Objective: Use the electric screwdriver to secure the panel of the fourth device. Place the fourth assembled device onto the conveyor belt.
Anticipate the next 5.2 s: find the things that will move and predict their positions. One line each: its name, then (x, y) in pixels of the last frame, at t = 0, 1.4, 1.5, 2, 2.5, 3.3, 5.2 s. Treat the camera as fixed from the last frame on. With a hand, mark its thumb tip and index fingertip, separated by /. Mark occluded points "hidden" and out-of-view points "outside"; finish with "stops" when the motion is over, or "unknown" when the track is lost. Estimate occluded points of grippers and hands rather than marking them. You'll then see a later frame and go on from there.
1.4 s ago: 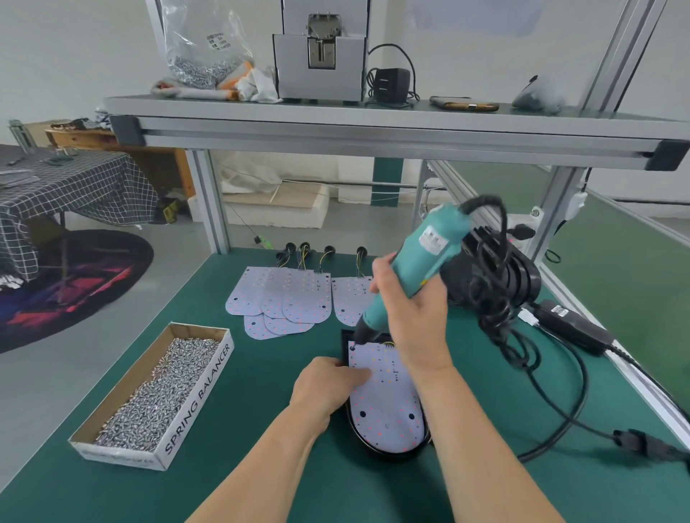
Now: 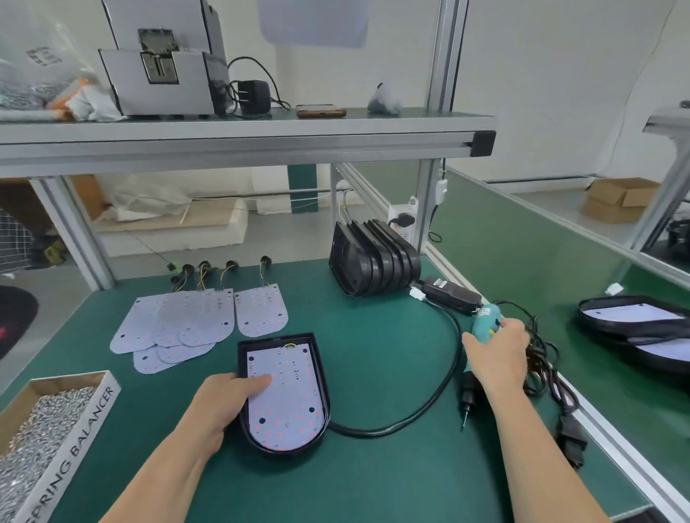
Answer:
assembled black LED device: (284, 394) (364, 355) (388, 334) (584, 264) (638, 278) (617, 291) (573, 286)
left hand: (269, 384)/(266, 387) (297, 351)/(311, 392) (306, 365)/(308, 395) (314, 367)/(313, 394) (317, 371)/(318, 396) (317, 366)/(311, 393) (66, 466)/(79, 444)
right hand: (467, 337)/(498, 328) (391, 349)/(388, 341) (414, 330)/(413, 323) (612, 277)/(616, 278) (652, 292)/(666, 301) (575, 287)/(596, 281) (355, 326)/(359, 303)

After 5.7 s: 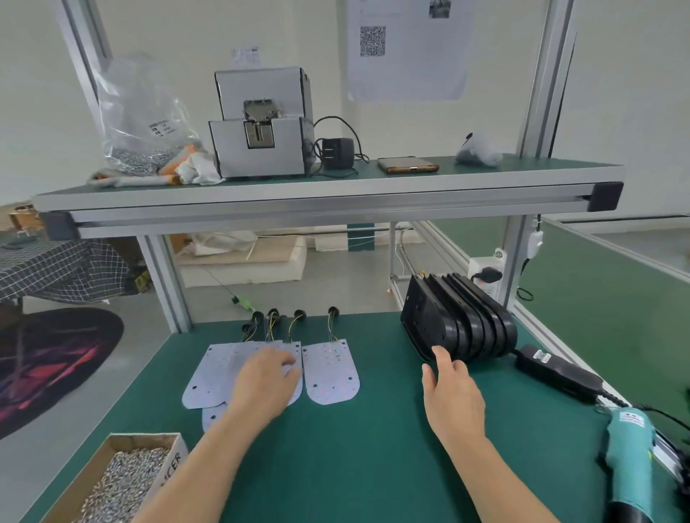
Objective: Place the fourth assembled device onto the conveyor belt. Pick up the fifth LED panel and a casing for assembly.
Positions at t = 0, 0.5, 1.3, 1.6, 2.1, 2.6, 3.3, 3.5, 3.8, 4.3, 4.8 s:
white LED panel with cable: (330, 371) (336, 381) (339, 423) (328, 407) (333, 412) (237, 474) hidden hidden hidden (254, 511) (267, 513)
black plastic casing: (425, 318) (425, 318) (415, 330) (410, 348) (382, 463) (360, 461) (360, 461) (358, 446) (365, 454) (386, 394) (380, 370)
left hand: (293, 365)/(298, 363) (353, 339)/(346, 344) (343, 347)/(340, 332) (324, 340)/(325, 321) (290, 316)/(280, 305) (270, 288)/(311, 295) (309, 392)/(293, 404) (328, 422)/(300, 422) (325, 430)/(311, 421) (335, 373)/(319, 386) (333, 368)/(319, 378)
right hand: (430, 362)/(438, 344) (434, 364)/(441, 351) (444, 366)/(447, 353) (437, 369)/(444, 375) (434, 439)/(451, 412) (399, 410)/(380, 398) (467, 282)/(442, 310) (445, 318)/(430, 357) (449, 335)/(437, 372) (424, 297)/(422, 326) (401, 379)/(393, 308)

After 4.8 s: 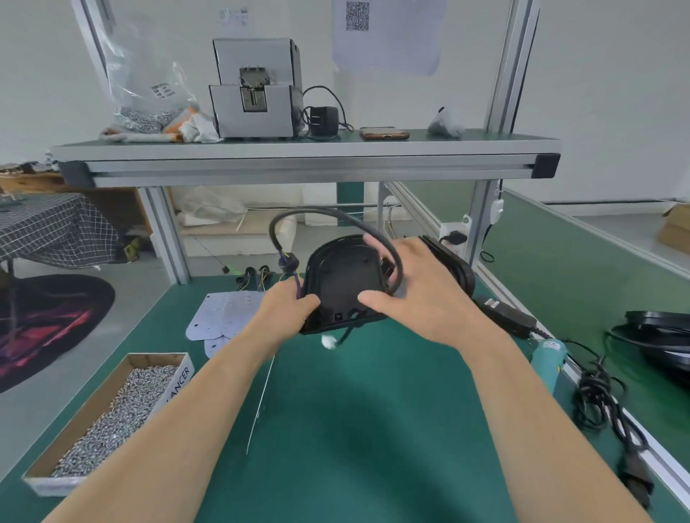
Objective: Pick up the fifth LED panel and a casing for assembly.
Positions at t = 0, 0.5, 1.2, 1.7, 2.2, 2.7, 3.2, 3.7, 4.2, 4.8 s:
white LED panel with cable: (261, 399) (281, 387) (299, 405) (296, 398) (274, 357) (323, 361) (310, 377) (331, 384) (343, 401) (335, 416)
black plastic casing: (347, 284) (325, 263) (332, 264) (346, 285) (345, 333) (333, 367) (310, 372) (321, 368) (333, 373) (326, 389)
left hand: (314, 298)/(302, 305) (304, 293)/(324, 265) (308, 294)/(318, 276) (283, 331)/(291, 316) (270, 352)/(282, 335) (318, 349)/(334, 332) (314, 361)/(326, 352) (324, 378)/(302, 392) (328, 390)/(304, 403) (325, 401)/(298, 410)
right hand: (364, 294)/(361, 243) (403, 352)/(400, 356) (339, 279)/(360, 251) (366, 278)/(366, 274) (368, 287)/(362, 312) (364, 311)/(369, 335) (385, 295)/(379, 304) (346, 329)/(363, 328) (345, 351)/(371, 352) (355, 365)/(363, 351)

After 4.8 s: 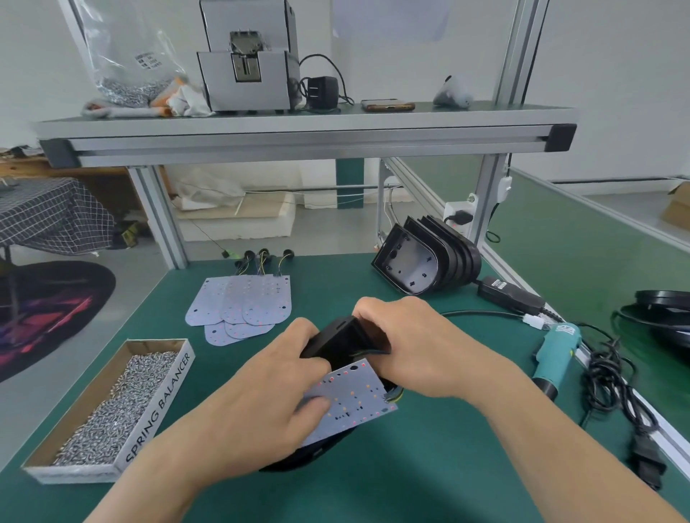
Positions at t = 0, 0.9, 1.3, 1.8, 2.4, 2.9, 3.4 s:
white LED panel with cable: (341, 403) (348, 424) (364, 427) (351, 411) (323, 392) (330, 386) (326, 384)
black plastic casing: (331, 377) (342, 406) (351, 407) (353, 408) (324, 394) (332, 387) (326, 384)
left hand: (330, 389)/(302, 398) (336, 408)/(310, 415) (346, 412)/(325, 420) (351, 387)/(341, 396) (309, 349)/(311, 374) (307, 343)/(292, 382) (305, 333)/(307, 312)
right hand: (361, 351)/(369, 337) (363, 368)/(373, 358) (371, 370)/(382, 362) (360, 331)/(345, 352) (383, 333)/(383, 331) (368, 348)/(374, 340) (361, 352)/(365, 351)

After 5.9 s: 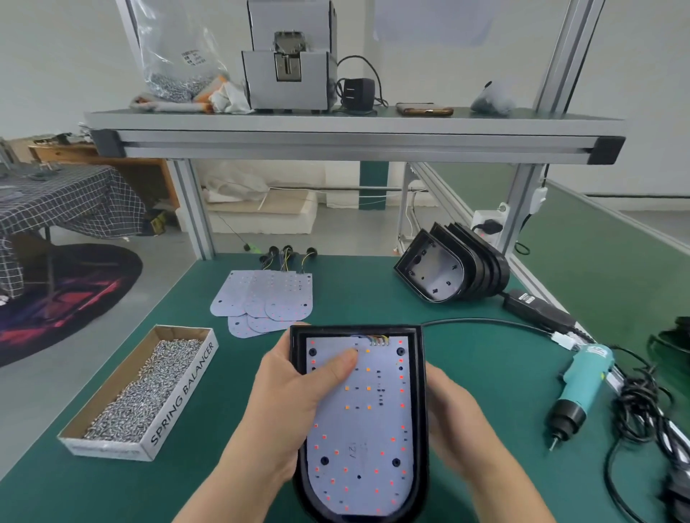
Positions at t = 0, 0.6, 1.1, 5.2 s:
white LED panel with cable: (359, 424) (338, 397) hidden hidden
black plastic casing: (360, 426) (334, 387) (310, 393) (312, 377)
left hand: (362, 359)/(349, 336) (321, 359)/(317, 338) (251, 335)/(281, 301) (323, 335)/(330, 346)
right hand: (390, 358)/(356, 363) (375, 385)/(352, 361) (347, 366)/(380, 384) (346, 337)/(337, 326)

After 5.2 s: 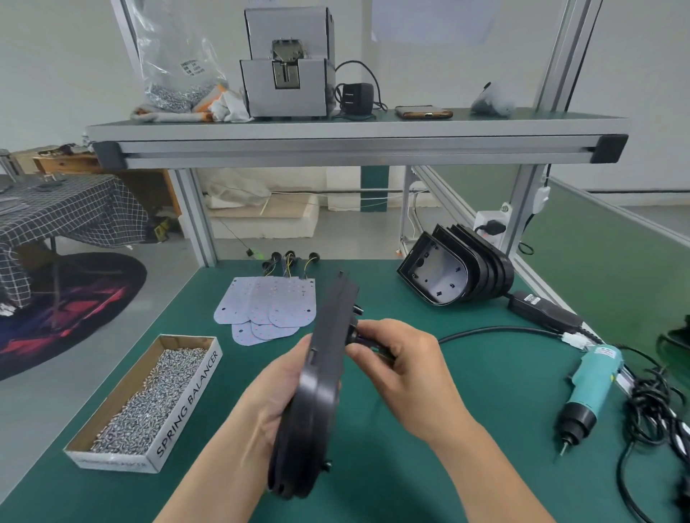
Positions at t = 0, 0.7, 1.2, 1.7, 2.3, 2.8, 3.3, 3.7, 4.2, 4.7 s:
white LED panel with cable: hidden (345, 391) (356, 395) (360, 398) (361, 402) (362, 402) (361, 401) (361, 402) (372, 413) (371, 411)
black plastic casing: (317, 386) (346, 392) (356, 394) (360, 398) (362, 401) (363, 401) (362, 400) (362, 401) (368, 406) (368, 405)
small bunch of silver screws: hidden hidden hidden hidden hidden hidden (167, 361) (276, 365) (361, 373) (361, 377)
left hand: (327, 342)/(335, 354) (337, 334)/(321, 328) (342, 348)/(332, 344) (346, 348)/(334, 344) (253, 323)/(252, 325) (172, 375)/(181, 379) (170, 367)/(169, 359) (299, 332)/(307, 329) (373, 346)/(381, 351) (370, 373)/(384, 359)
right hand: (350, 344)/(341, 334) (364, 361)/(366, 346) (370, 366)/(387, 380) (377, 361)/(389, 371) (381, 361)/(392, 375) (380, 361)/(392, 379) (380, 361)/(393, 378) (379, 360)/(392, 376) (379, 356)/(402, 375) (555, 361)/(586, 358)

